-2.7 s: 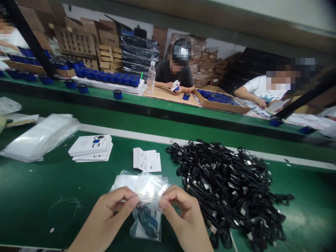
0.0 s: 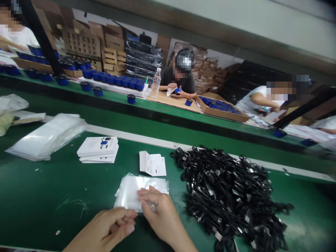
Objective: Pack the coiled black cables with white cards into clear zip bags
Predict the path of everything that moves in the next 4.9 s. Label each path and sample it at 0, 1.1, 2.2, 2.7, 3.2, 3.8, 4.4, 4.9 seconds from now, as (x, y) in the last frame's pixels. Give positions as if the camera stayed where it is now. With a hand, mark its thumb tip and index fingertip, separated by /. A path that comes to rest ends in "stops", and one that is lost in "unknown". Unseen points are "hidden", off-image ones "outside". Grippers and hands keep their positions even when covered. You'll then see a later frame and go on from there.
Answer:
clear zip bag: (142, 193) (146, 183) hidden hidden (117, 173) (125, 165) (125, 165) (123, 163)
right hand: (143, 201)/(133, 203) (146, 209)/(149, 221) (146, 182)/(148, 165) (146, 162)/(154, 153) (151, 161)/(149, 162) (144, 174)/(152, 159) (143, 171)/(155, 155) (161, 164)/(157, 170)

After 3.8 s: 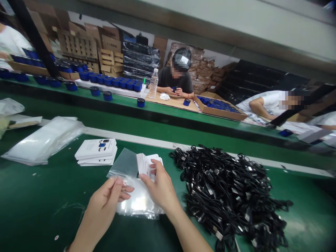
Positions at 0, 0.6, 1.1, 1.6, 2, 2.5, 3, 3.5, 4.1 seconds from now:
clear zip bag: (124, 167) (124, 168) (122, 165) (124, 165) (124, 165) (122, 167) (120, 167) (120, 158) (119, 158)
white printed card: hidden hidden (156, 164) (151, 167) (158, 163) (150, 166) (149, 166) (136, 184) (130, 201)
left hand: (124, 178)/(126, 187) (123, 181)/(125, 190) (122, 176)/(123, 184) (123, 177)/(123, 184) (124, 176)/(125, 184) (121, 179)/(122, 187) (121, 179)/(121, 186) (118, 168)/(120, 176) (116, 171)/(120, 179)
right hand: (143, 175)/(151, 161) (142, 173)/(154, 156) (160, 165)/(156, 171) (157, 167)/(156, 176) (162, 163)/(162, 171) (147, 180)/(148, 164) (145, 176)/(148, 164) (145, 200)/(137, 205) (127, 209)/(123, 213)

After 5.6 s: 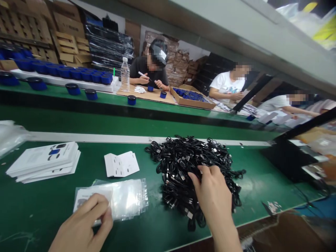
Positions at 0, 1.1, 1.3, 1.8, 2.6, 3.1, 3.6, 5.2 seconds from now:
clear zip bag: (92, 201) (112, 192) (115, 194) (119, 198) (114, 217) (120, 223) (115, 228) hidden
white printed card: (90, 200) (108, 188) (112, 189) (115, 193) (115, 221) (120, 228) (114, 238) hidden
coiled black cable: hidden (125, 212) (128, 214) (123, 202) (112, 219) (119, 225) (111, 234) hidden
left hand: (110, 207)/(109, 215) (116, 216)/(124, 207) (117, 218)/(123, 222) (126, 221)/(129, 221) (110, 200)/(109, 209) (114, 203)/(114, 214) (103, 205)/(106, 211) unknown
right hand: (192, 171)/(194, 169) (128, 224)/(113, 207) (135, 226)/(117, 218) (131, 207)/(129, 202) (133, 202)/(136, 211) (134, 206)/(135, 209) (122, 211)/(121, 209) (110, 183)/(115, 166)

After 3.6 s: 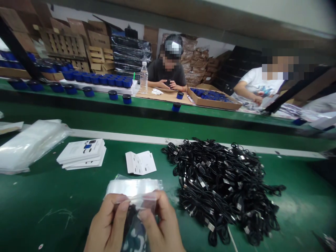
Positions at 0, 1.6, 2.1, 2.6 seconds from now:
clear zip bag: hidden hidden (134, 192) (123, 209)
right hand: (143, 208)/(141, 206) (131, 178)/(135, 164) (137, 211)/(131, 204) (133, 213)/(124, 216)

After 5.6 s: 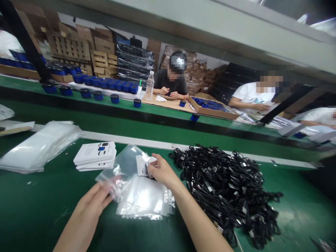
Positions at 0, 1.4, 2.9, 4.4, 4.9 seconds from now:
clear zip bag: (124, 170) (151, 153) (133, 151) (150, 196) (153, 189)
white printed card: (147, 165) (151, 167) (141, 194) (147, 192) (152, 185)
left hand: (113, 179)/(116, 178) (145, 162)/(148, 158) (126, 164)/(127, 180) unknown
right hand: (146, 166)/(150, 155) (148, 157)/(148, 154) (147, 197)/(145, 187) (160, 210)/(158, 204) (202, 162)/(197, 165)

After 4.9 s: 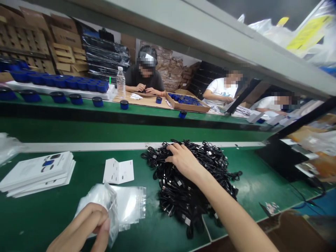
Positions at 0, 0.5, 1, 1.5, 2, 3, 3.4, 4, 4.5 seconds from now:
clear zip bag: (105, 204) (109, 195) (103, 197) (115, 188) (117, 202) (123, 236) (115, 224) (125, 229) (121, 233)
white printed card: (103, 200) (109, 191) (99, 194) (112, 183) (111, 198) (120, 242) (114, 229) (127, 234) (116, 248)
coiled black cable: hidden (116, 220) (120, 210) (123, 211) (123, 208) (115, 237) (109, 222) (123, 234) outside
right hand: (171, 159)/(166, 163) (122, 231)/(117, 250) (132, 216)/(120, 212) (128, 240)/(114, 199) (137, 214)/(123, 223) (126, 220)/(123, 226) (134, 212)/(135, 215) (140, 204)/(141, 216) (116, 226)/(118, 220)

